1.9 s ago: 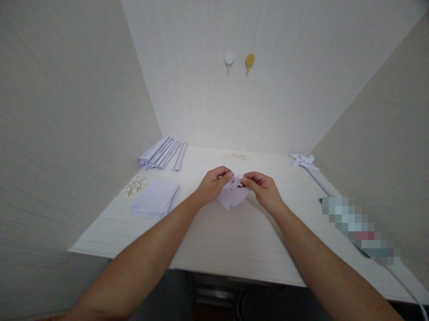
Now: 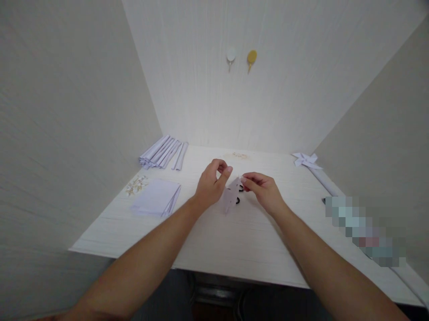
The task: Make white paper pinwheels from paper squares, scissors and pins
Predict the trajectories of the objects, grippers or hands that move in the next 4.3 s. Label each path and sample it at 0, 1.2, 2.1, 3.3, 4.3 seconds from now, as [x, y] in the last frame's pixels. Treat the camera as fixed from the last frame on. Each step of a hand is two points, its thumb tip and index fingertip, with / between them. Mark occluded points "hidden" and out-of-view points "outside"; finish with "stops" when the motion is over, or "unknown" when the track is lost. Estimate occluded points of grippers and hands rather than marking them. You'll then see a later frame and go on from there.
partly folded white paper pinwheel with pin: [232, 193] [234, 183] [237, 173] [239, 176] [239, 182]
left hand: [230, 168]/[228, 170] [227, 173]/[232, 173] [231, 179]/[233, 175] stops

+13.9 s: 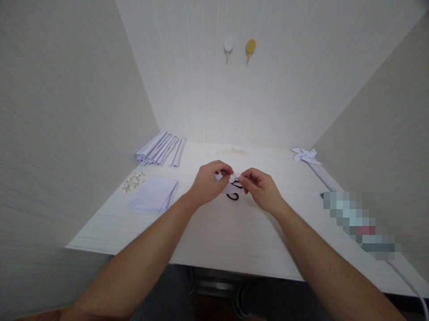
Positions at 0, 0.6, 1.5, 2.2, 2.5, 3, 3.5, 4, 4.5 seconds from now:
left hand: [226, 176]/[233, 175] [227, 176]/[230, 174] [228, 178]/[228, 179] [228, 180]/[231, 181] [229, 180]/[232, 181] [230, 183]/[233, 183] [221, 168]/[217, 166] [224, 170]/[227, 168] [233, 171]/[234, 172]
right hand: [238, 177]/[241, 183] [237, 178]/[239, 183] [236, 179]/[239, 184] [236, 180]/[239, 185] [235, 181]/[239, 188] [233, 183]/[238, 189] [241, 172]/[243, 179] [241, 171]/[243, 179] [244, 170]/[246, 177]

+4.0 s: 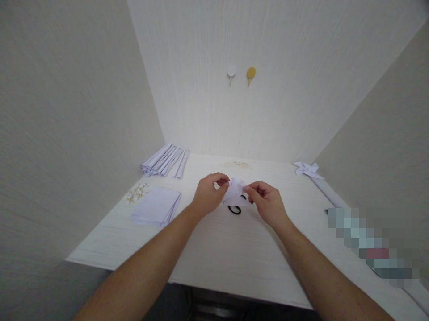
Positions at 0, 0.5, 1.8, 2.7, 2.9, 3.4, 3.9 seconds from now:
left hand: [226, 184]/[230, 182] [235, 186]/[236, 186] [237, 187]/[234, 189] stops
right hand: [243, 186]/[246, 194] [246, 185]/[248, 192] [241, 194]/[244, 198] stops

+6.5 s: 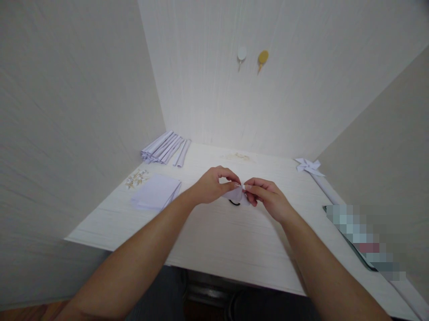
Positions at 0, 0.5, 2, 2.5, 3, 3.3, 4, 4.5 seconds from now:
partly folded white paper pinwheel with pin: [235, 193] [238, 199] [237, 180] [240, 183] [240, 183] [240, 184] [237, 187] [237, 188]
left hand: [239, 185]/[240, 186] [239, 190]/[239, 191] [231, 174]/[233, 176] [238, 175]/[242, 176] [242, 177]/[243, 178] [242, 177]/[241, 179] [241, 178]/[237, 183] [240, 179]/[238, 183]

